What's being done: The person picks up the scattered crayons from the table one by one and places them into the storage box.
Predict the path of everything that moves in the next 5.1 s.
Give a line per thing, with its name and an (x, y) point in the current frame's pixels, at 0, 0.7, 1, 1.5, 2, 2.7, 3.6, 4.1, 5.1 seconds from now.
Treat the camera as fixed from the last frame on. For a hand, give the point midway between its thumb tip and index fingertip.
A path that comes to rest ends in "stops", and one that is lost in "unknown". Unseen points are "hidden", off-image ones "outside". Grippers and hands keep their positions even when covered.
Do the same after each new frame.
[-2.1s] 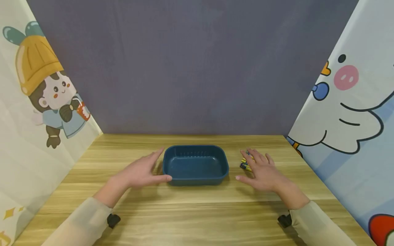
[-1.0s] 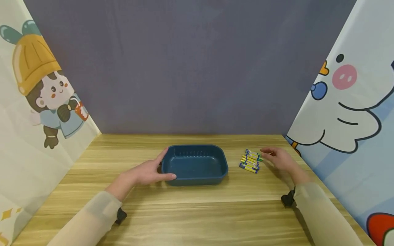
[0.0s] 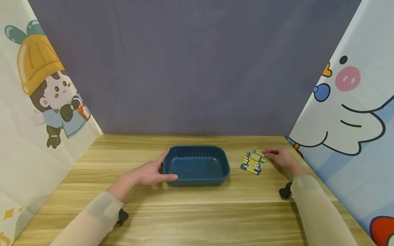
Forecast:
light green crayon: (260, 154) (255, 149) (239, 146) (206, 147) (185, 150) (180, 161) stops
right hand: (267, 154) (261, 151) (245, 148) (212, 148) (190, 150) (185, 162) (185, 162) (183, 157) (259, 153)

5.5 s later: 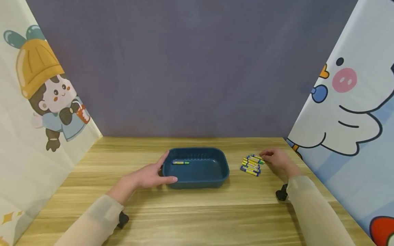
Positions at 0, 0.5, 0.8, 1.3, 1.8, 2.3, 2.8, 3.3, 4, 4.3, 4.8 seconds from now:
dark-tipped crayon in yellow wrapper: (257, 157) (261, 155) (248, 148) (213, 148) (186, 157) (179, 165) stops
right hand: (264, 157) (266, 157) (254, 149) (220, 150) (191, 157) (184, 165) (183, 166) (182, 167) (190, 151) (223, 145) (258, 157)

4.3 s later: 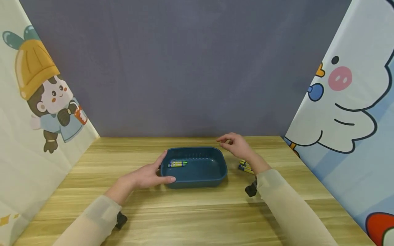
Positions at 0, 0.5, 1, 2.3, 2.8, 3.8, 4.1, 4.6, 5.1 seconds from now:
yellow-green crayon: (252, 157) (252, 157) (257, 158) (208, 150) (183, 157) (176, 168) stops
right hand: (221, 144) (256, 156) (263, 158) (214, 152) (188, 157) (180, 169) (179, 168) (190, 155) (247, 151)

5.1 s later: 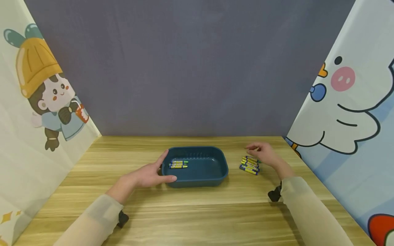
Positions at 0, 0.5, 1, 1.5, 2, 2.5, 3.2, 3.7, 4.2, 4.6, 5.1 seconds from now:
dark green crayon: (254, 160) (254, 160) (249, 153) (220, 152) (189, 157) (177, 166) (177, 170) stops
right hand: (248, 151) (259, 160) (254, 155) (225, 153) (194, 158) (180, 166) (181, 171) (181, 170) (199, 150) (242, 152) (257, 161)

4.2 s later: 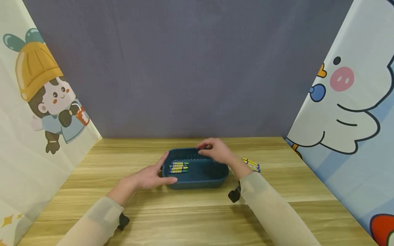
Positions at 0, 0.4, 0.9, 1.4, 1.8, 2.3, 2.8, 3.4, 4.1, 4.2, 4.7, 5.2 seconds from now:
yellow crayon: (250, 161) (250, 161) (251, 161) (257, 163) (244, 153) (209, 157) (182, 167) (178, 174) stops
right hand: (199, 151) (242, 153) (257, 162) (265, 165) (250, 155) (216, 158) (188, 168) (182, 175) (183, 174) (183, 172) (208, 155) (250, 161)

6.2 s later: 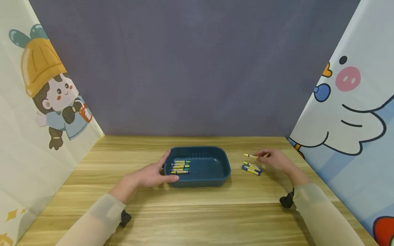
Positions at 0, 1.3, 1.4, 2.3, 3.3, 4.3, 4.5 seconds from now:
yellow crayon: (251, 156) (180, 170) (182, 172) stops
right hand: (257, 158) (186, 169) (186, 172) (190, 167) (256, 164) (265, 166) (258, 159)

